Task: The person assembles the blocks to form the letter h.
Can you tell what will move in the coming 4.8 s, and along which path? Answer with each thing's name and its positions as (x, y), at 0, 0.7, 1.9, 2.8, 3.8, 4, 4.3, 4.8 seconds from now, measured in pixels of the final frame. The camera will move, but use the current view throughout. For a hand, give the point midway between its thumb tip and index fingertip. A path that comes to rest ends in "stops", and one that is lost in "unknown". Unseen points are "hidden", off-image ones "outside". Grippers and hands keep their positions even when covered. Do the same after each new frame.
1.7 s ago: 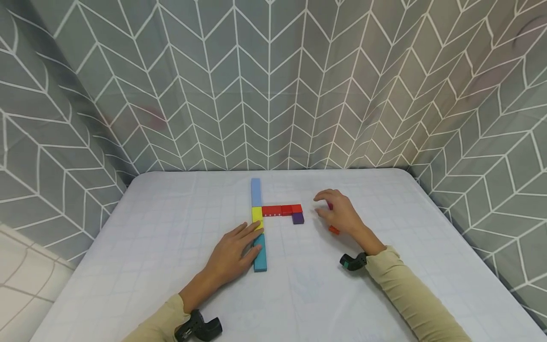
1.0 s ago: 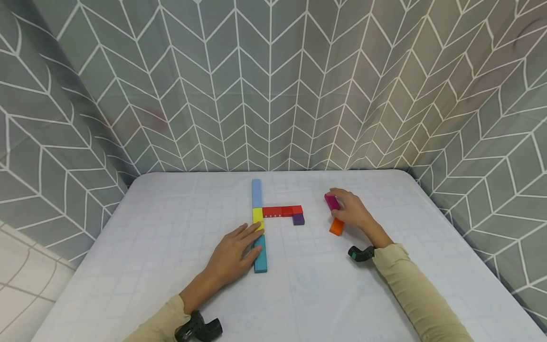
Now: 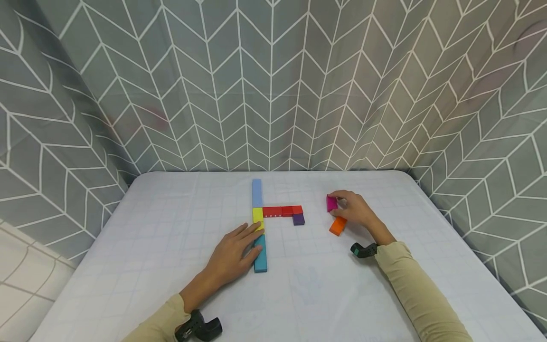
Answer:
magenta rectangular block: (332, 203) (328, 206) (314, 222) (305, 231) stops
right hand: (330, 205) (327, 208) (313, 223) (302, 234) (298, 238) (299, 238) (299, 237) (314, 228)

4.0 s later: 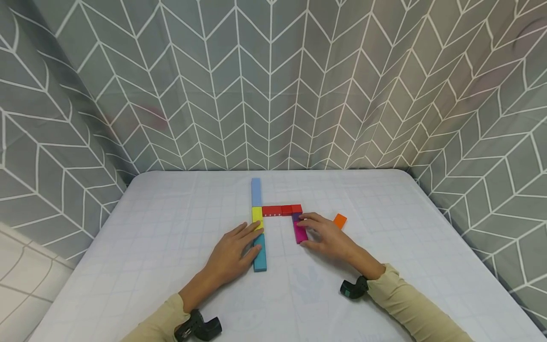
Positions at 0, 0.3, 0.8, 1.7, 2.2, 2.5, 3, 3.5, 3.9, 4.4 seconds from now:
orange rectangular block: (339, 221) (339, 221) (339, 221) (338, 224) (338, 223) (338, 223) (335, 222) (333, 222) (328, 227) (322, 232)
right hand: (298, 237) (299, 236) (314, 227) (336, 227) (339, 227) (339, 226) (337, 225) (335, 226) (330, 229) (323, 235)

